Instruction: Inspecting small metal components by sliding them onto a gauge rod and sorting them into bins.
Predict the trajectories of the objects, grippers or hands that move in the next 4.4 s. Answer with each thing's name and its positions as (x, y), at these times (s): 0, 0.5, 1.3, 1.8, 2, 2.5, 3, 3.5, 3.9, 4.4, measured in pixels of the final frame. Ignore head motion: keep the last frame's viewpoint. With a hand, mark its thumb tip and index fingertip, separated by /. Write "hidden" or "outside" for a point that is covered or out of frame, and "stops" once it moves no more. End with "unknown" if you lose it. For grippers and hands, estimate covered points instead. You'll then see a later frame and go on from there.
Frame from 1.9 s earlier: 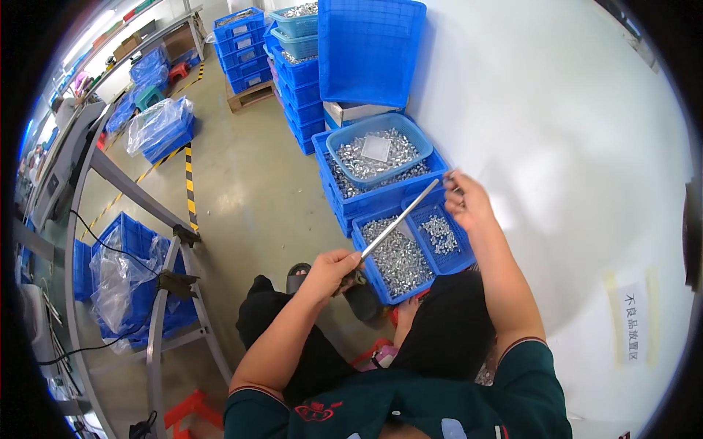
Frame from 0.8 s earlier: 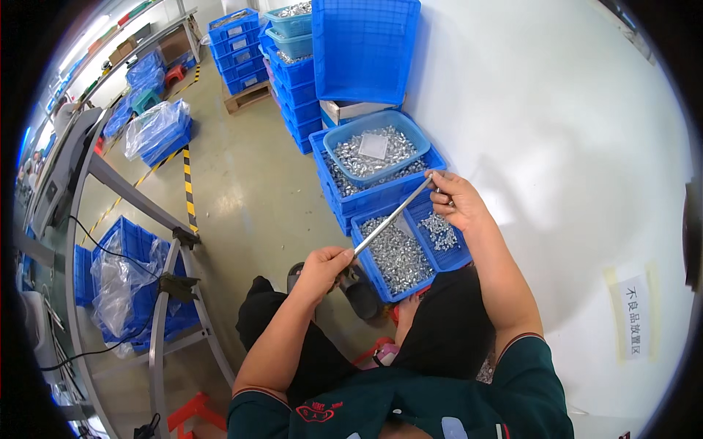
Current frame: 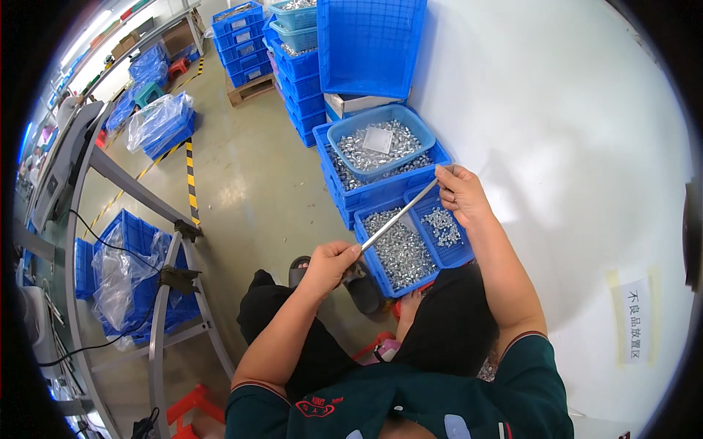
metal gauge rod with cloth grip: (399, 215) (387, 204) (395, 215) (396, 215) (398, 216) (397, 212) (392, 205) (388, 203) (393, 208) (397, 217)
handful of small metal components: (442, 197) (437, 199) (449, 198) (445, 190) (446, 196) (444, 187) (433, 198) (424, 208) (439, 196) (448, 193)
right hand: (435, 170)/(436, 176) (428, 185)/(423, 184) (441, 170)/(434, 178) (446, 164)/(438, 174) (444, 165)/(437, 178) (441, 164)/(432, 174) (392, 220)/(387, 225) (419, 197)/(412, 204) (433, 178)/(427, 185) (441, 168)/(434, 180)

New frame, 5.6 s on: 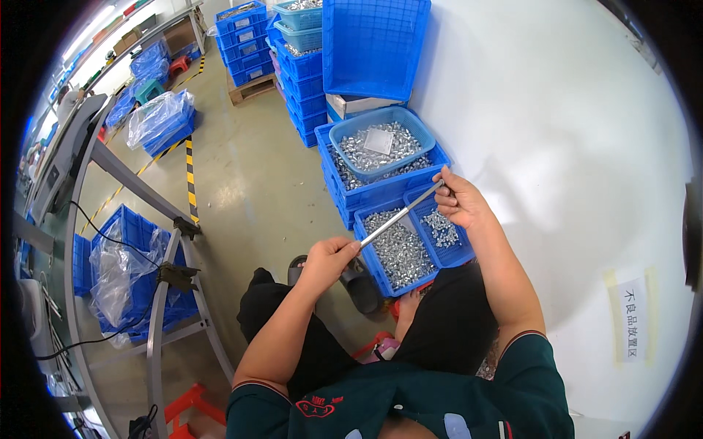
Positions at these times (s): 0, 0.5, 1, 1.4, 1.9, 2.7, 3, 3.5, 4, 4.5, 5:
metal gauge rod with cloth grip: (400, 214) (393, 205) (401, 214) (403, 213) (398, 213) (417, 225) (408, 241) (395, 216) stops
handful of small metal components: (450, 192) (406, 196) (445, 180) (444, 181) hidden hidden (438, 220) hidden hidden hidden hidden
handful of small metal components: hidden hidden hidden hidden hidden hidden hidden hidden hidden (395, 251) (408, 236)
left hand: (356, 246)/(356, 254) (352, 240)/(354, 250) (356, 245)/(357, 253) (358, 246)/(359, 254) (359, 244)/(359, 254) (387, 251)/(387, 258) (381, 261)/(378, 268) (362, 247)/(361, 254) stops
right hand: (446, 166)/(440, 180) (415, 200)/(407, 196) (448, 175)/(444, 166) (446, 172)/(441, 164) (435, 181)/(437, 173) (410, 243)/(406, 239) (448, 215)/(440, 211) (400, 231)/(397, 231) (396, 247)/(407, 243) (397, 228)/(395, 235) (413, 224)/(406, 228)

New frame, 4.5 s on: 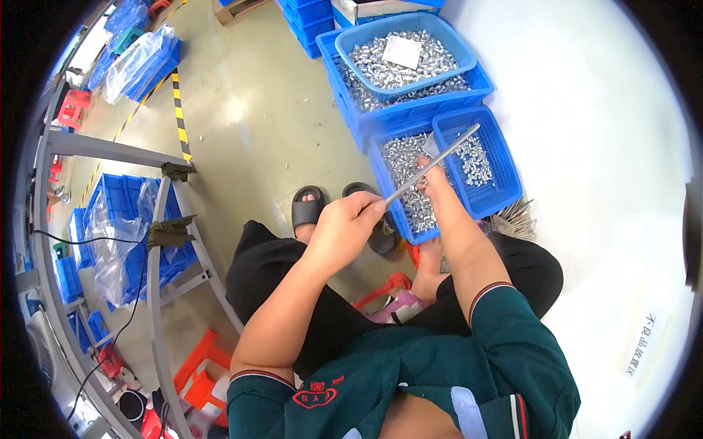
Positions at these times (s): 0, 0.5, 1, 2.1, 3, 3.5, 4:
metal gauge rod with cloth grip: (432, 164) (437, 163) (433, 157) (456, 148) (429, 142) (432, 145) (415, 134)
handful of small metal components: (423, 182) (440, 168) (441, 156) (431, 195) hidden hidden hidden
left hand: (386, 205)/(385, 207) (384, 205)/(384, 209) (381, 197)/(381, 201) (401, 194)/(401, 198) (375, 201)/(376, 204) (375, 206)/(377, 208) (362, 203)/(366, 203)
right hand: (427, 155)/(424, 164) (447, 154)/(438, 158) (438, 133)/(430, 137) (428, 190)/(428, 178) (420, 178)/(430, 172) (429, 174)/(428, 173) (429, 171)/(431, 162)

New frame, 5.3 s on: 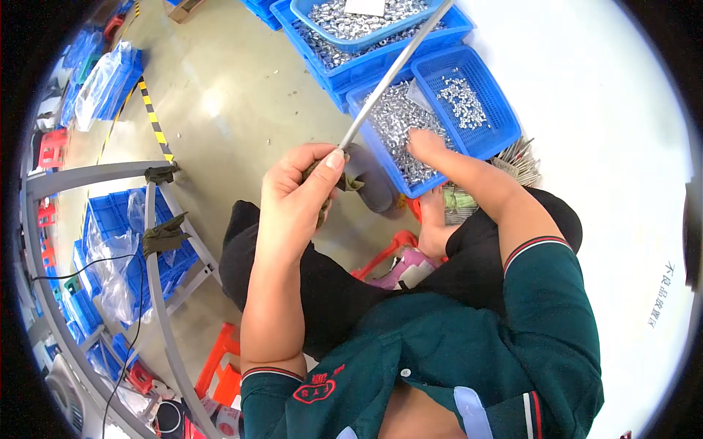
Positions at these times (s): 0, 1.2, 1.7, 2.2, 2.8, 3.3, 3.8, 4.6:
right hand: (405, 151)/(415, 143) (400, 157)/(412, 153) (396, 122)/(407, 115) (435, 134)/(422, 131) (411, 152)/(409, 150) (388, 132)/(386, 127) (393, 128)/(389, 125) (548, 202)/(545, 197)

